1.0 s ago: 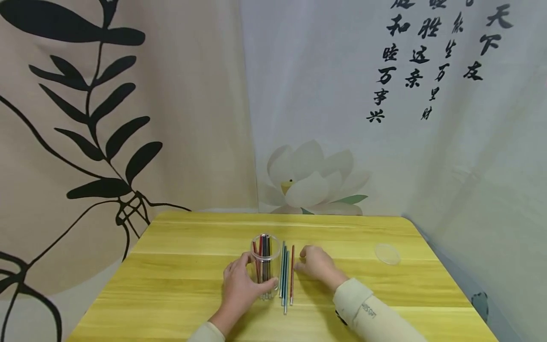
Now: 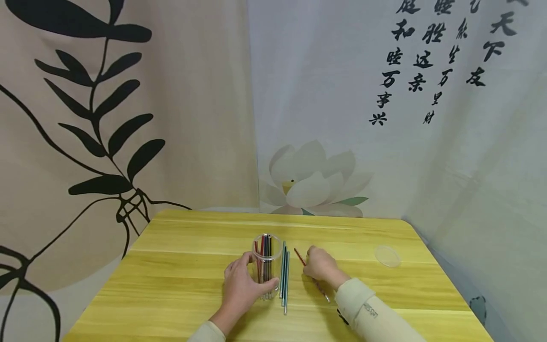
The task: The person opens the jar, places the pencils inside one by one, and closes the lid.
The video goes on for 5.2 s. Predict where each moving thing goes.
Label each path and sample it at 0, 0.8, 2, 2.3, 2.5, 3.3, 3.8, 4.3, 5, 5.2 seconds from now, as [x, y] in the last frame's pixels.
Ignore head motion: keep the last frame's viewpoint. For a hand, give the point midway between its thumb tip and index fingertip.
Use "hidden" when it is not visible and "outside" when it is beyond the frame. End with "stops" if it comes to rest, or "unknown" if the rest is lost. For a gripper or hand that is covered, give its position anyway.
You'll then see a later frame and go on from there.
red pencil: [311, 274] [286, 218] [266, 228] [264, 234] [264, 243] [266, 269] hidden hidden hidden hidden
teal green pencil: [287, 282] [287, 282] [287, 282] [287, 282] [287, 282] [287, 282] [287, 282] [315, 282] [277, 216] [269, 238]
right hand: [302, 263] [284, 204] [260, 212] [256, 218] [254, 224] [256, 236] [285, 252] [298, 254] [282, 190] [266, 212]

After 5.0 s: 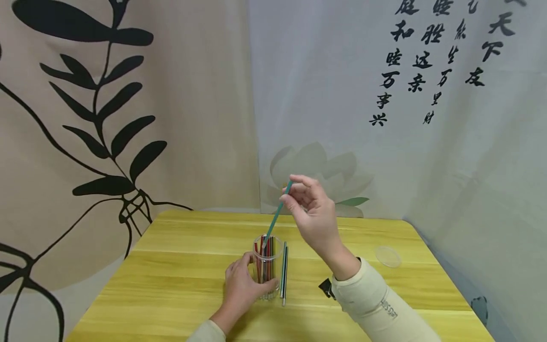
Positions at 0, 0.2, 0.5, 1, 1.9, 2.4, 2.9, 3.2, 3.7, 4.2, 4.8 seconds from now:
teal green pencil: [277, 215] [270, 237] [266, 267] [266, 269] hidden hidden hidden hidden hidden hidden hidden
black pencil: [285, 276] [285, 276] [285, 276] [285, 276] [306, 272] [311, 256] [271, 229] [265, 265] hidden hidden hidden
light blue pencil: [283, 271] [283, 271] [283, 271] [283, 271] [283, 271] [283, 271] [283, 271] [283, 271] [283, 271] [298, 262] [280, 226]
right hand: [282, 190] [267, 212] [259, 240] [258, 233] [289, 261] [296, 239] [266, 207] [257, 238] [285, 237] [290, 252] [272, 206]

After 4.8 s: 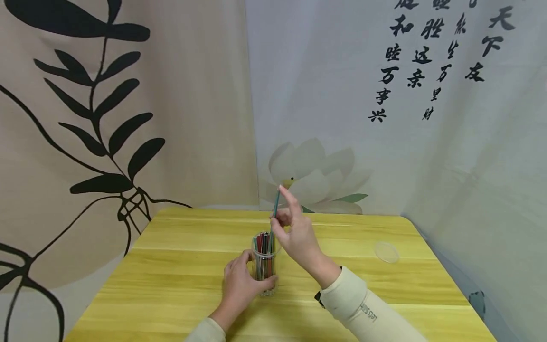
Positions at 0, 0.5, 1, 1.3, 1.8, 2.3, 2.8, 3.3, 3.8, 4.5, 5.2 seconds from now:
light blue pencil: [273, 221] [257, 261] [262, 254] [265, 254] hidden hidden hidden hidden hidden hidden hidden
clear round plastic lid: [386, 253] [386, 253] [386, 253] [386, 253] [386, 253] [333, 248] [261, 241] [265, 242] [266, 238] [279, 242] [284, 243]
clear plastic jar: [266, 265] [265, 266] [266, 265] [266, 266] [266, 264] [266, 264] [264, 267] [267, 268] [268, 269] [278, 267] [283, 267]
left hand: [263, 266] [263, 265] [263, 264] [263, 265] [262, 265] [262, 264] [263, 262] [265, 263] [273, 262] [274, 263] [285, 267]
right hand: [271, 204] [254, 237] [256, 239] [253, 244] [321, 226] unknown

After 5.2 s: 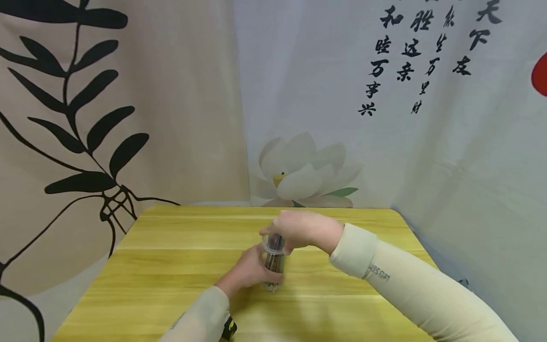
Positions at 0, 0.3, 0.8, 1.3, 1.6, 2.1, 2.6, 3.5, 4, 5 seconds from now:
left hand: [276, 263] [277, 263] [281, 268] [278, 266] [278, 268] [276, 264] [276, 261] [276, 264] [277, 268] [277, 275]
right hand: [269, 245] [259, 246] [265, 241] [263, 240] [259, 243] [263, 229] [268, 236] [265, 241] [266, 244] [255, 248]

